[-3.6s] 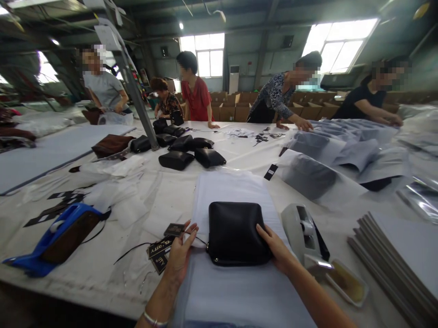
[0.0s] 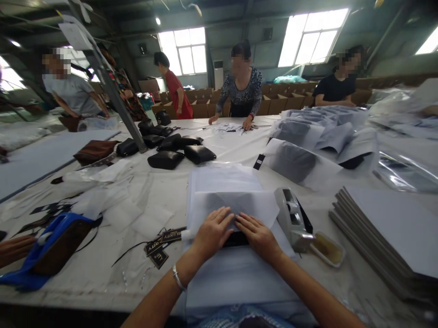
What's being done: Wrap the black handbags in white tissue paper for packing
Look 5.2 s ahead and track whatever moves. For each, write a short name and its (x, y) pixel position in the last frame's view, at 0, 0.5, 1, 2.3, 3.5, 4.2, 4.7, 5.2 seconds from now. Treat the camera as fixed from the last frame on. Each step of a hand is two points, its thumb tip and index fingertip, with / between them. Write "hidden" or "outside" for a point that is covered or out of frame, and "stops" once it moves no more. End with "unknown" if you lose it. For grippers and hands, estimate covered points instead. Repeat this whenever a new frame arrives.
large white tissue paper sheet: (231, 210) (231, 216) (231, 223) (231, 213) (234, 215) stops
piece of clear tape: hidden hidden hidden hidden hidden (305, 246) (303, 238) (243, 203)
left hand: (231, 230)/(234, 216) (230, 242)/(234, 227) (235, 239)/(234, 223) (221, 217)/(225, 217) (225, 222)/(235, 213) stops
right hand: (247, 230)/(234, 223) (258, 290)/(253, 274) (256, 258)/(254, 262) (248, 217)/(242, 217) (306, 227)/(304, 228) (309, 249)/(308, 247) (314, 244)/(304, 238) (246, 206)/(249, 206)

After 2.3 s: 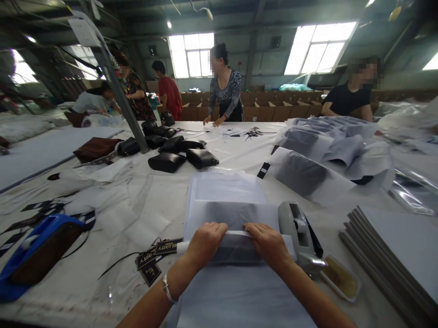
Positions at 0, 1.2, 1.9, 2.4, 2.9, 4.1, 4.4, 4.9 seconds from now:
piece of clear tape: hidden hidden (317, 275) (316, 267) (247, 217) hidden hidden hidden
left hand: (222, 232)/(226, 232) (226, 238)/(238, 228) stops
right hand: (252, 234)/(245, 233) (317, 251)/(314, 250) (322, 280)/(319, 276) (329, 276)/(317, 267) (250, 221)/(253, 221) (322, 261)/(320, 258) (322, 280)/(317, 277) (329, 279)/(326, 278)

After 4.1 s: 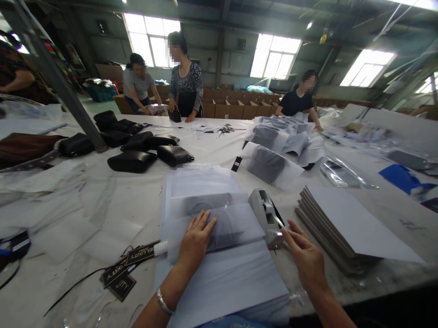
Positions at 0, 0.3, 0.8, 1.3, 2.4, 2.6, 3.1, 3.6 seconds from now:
black handbag with hang tag: (214, 221) (214, 221) (214, 221) (209, 221) (204, 223) (207, 222) (207, 216) (206, 187)
large white tissue paper sheet: (215, 221) (215, 221) (215, 221) (211, 221) (208, 224) (209, 222) (210, 216) (207, 186)
piece of clear tape: hidden (279, 242) (279, 241) (242, 228) (197, 197) (204, 207) hidden hidden
left hand: (207, 229)/(216, 219) (207, 229)/(216, 219) (208, 228)/(216, 219) (195, 219)/(204, 207) (186, 218)/(184, 199) (196, 221)/(195, 206) (195, 222)/(193, 204) (189, 193)/(177, 182)
right hand: (284, 232)/(282, 230) (284, 247)/(281, 246) (289, 245)/(287, 245) (253, 231)/(244, 230) (206, 197)/(202, 184) (217, 219)/(212, 205) (220, 237)/(208, 212) (217, 187)/(213, 173)

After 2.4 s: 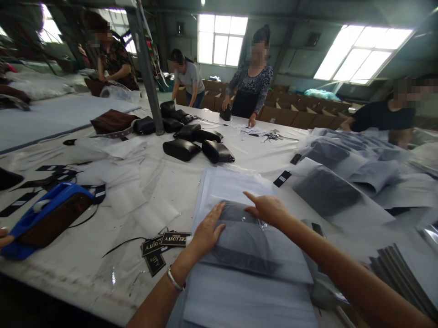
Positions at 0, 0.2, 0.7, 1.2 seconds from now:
black handbag with hang tag: (240, 237) (245, 238) (247, 231) (251, 198)
large white tissue paper sheet: (243, 239) (246, 238) (250, 232) (252, 197)
piece of clear tape: (236, 204) (244, 220) hidden hidden
left hand: (221, 222)/(224, 203) (232, 232)/(235, 214) (233, 233)/(234, 213) (231, 199)/(221, 183)
right hand: (247, 209)/(245, 192) (258, 240)/(254, 221) (256, 262)/(247, 227) (263, 202)/(261, 185)

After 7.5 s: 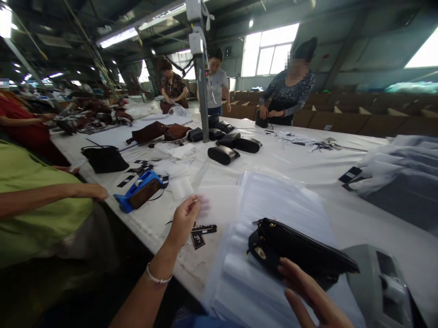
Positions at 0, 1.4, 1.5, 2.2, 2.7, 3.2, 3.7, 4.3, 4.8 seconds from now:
small white wrapping sheet: (218, 205) (264, 287) (264, 281) (255, 265) (258, 286) (248, 276) (249, 269) (256, 273) (250, 265)
left hand: (203, 202)/(203, 198) (253, 271)/(253, 252) (252, 273)/(255, 255) (253, 273)/(253, 264) (257, 271)/(253, 271) (253, 275)/(255, 276) (245, 276)/(253, 260) (245, 291)/(254, 264) (250, 286)/(245, 254)
right hand: (286, 288)/(289, 255) (269, 267)/(256, 261) (267, 265)/(255, 261) (260, 267)/(257, 262) (281, 287)/(263, 270) (260, 273)/(257, 269) (256, 270)/(255, 287) (260, 275)/(252, 286) unknown

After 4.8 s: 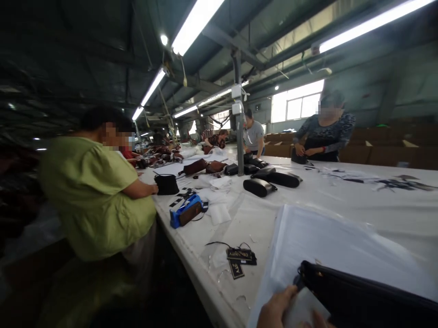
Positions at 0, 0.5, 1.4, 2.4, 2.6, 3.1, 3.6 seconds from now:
black handbag with gold charm: (370, 299) (370, 299) (370, 299) (370, 299) (370, 299) (370, 299) (371, 317)
small white wrapping sheet: (305, 308) (307, 319) (309, 320) (310, 319) (309, 317) (307, 318) outside
piece of clear tape: hidden hidden hidden outside (319, 319) (316, 325) hidden
left hand: outside/(297, 293) outside/(314, 316) outside/(309, 311) outside/(314, 313) outside/(314, 312) outside/(322, 322) outside/(313, 306)

